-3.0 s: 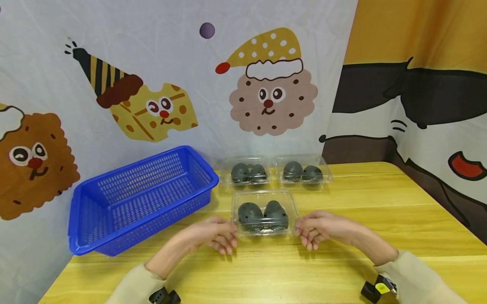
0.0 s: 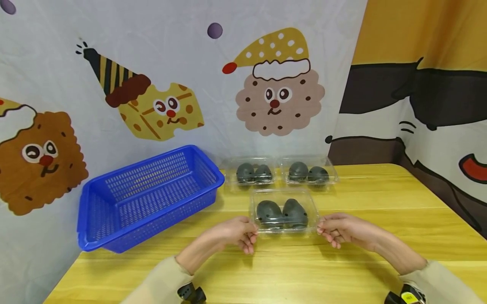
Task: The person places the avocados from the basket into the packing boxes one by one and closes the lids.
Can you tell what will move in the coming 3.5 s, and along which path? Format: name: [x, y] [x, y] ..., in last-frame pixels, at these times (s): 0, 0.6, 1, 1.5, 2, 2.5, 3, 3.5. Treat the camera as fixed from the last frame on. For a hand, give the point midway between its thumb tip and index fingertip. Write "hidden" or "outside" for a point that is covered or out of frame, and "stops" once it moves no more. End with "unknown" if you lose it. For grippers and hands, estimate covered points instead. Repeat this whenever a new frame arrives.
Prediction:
clear plastic box with two avocados: [283, 211] [296, 210] [303, 209] [314, 208] [321, 209] stops
left hand: [259, 235] [271, 233] [279, 232] [291, 231] [298, 230] stops
right hand: [321, 231] [335, 230] [345, 231] [358, 230] [366, 230] stops

